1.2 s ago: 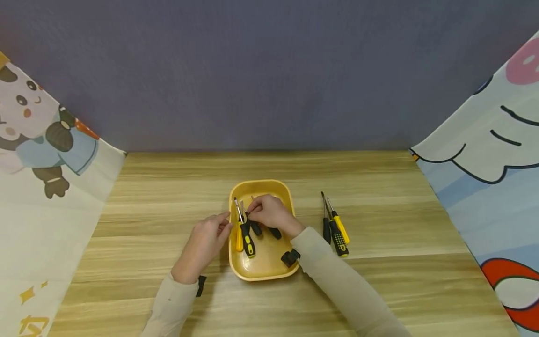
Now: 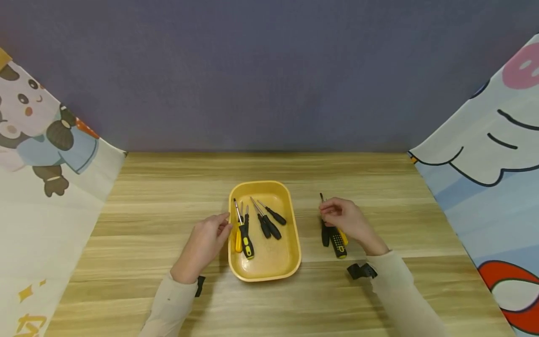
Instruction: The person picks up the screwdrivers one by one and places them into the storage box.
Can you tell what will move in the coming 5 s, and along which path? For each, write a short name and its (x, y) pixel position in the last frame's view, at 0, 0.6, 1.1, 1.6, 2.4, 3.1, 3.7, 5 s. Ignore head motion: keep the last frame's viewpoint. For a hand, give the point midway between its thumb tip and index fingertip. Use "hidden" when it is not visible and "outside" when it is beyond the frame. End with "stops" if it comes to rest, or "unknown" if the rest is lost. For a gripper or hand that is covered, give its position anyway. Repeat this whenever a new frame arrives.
yellow-handled screwdriver: (343, 236) (339, 223) (339, 224) (338, 220) (302, 204) (258, 203) (249, 219) (253, 224)
right hand: (324, 212) (341, 223) (342, 222) (341, 216) (304, 200) (260, 200) (248, 215) (293, 206)

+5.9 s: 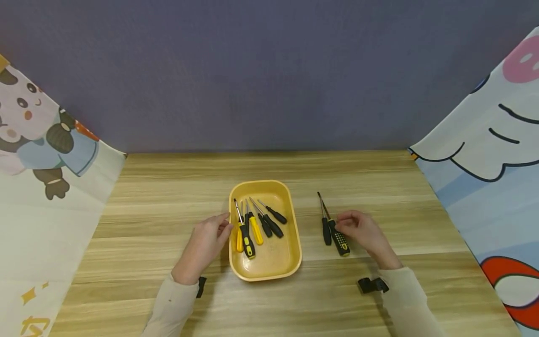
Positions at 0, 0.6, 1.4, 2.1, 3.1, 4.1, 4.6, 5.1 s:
large black screwdriver with yellow dots: (335, 231) (335, 231) (335, 226) (294, 209) (258, 229) (252, 236) stops
right hand: (340, 223) (337, 227) (338, 220) (296, 205) (258, 222) (287, 209) (321, 212) (330, 220)

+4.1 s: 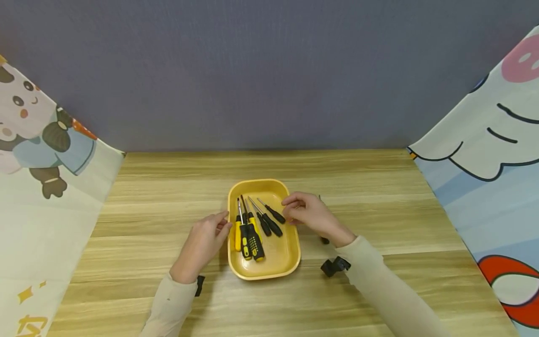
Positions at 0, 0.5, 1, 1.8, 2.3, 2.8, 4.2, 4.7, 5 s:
small black screwdriver: (324, 240) (324, 240) (324, 240) (326, 226) (325, 227) (325, 227) (261, 206) (244, 221) (236, 227)
right hand: (286, 208) (320, 211) (329, 219) (326, 221) (326, 222) (325, 224) (260, 204) (245, 215) (243, 217)

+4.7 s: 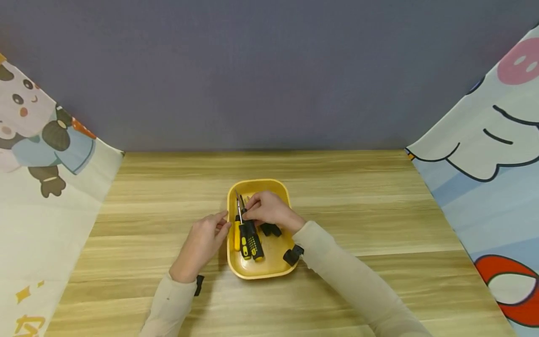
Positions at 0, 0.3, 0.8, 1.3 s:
right hand: (244, 215) (242, 217) (243, 211) (271, 201)

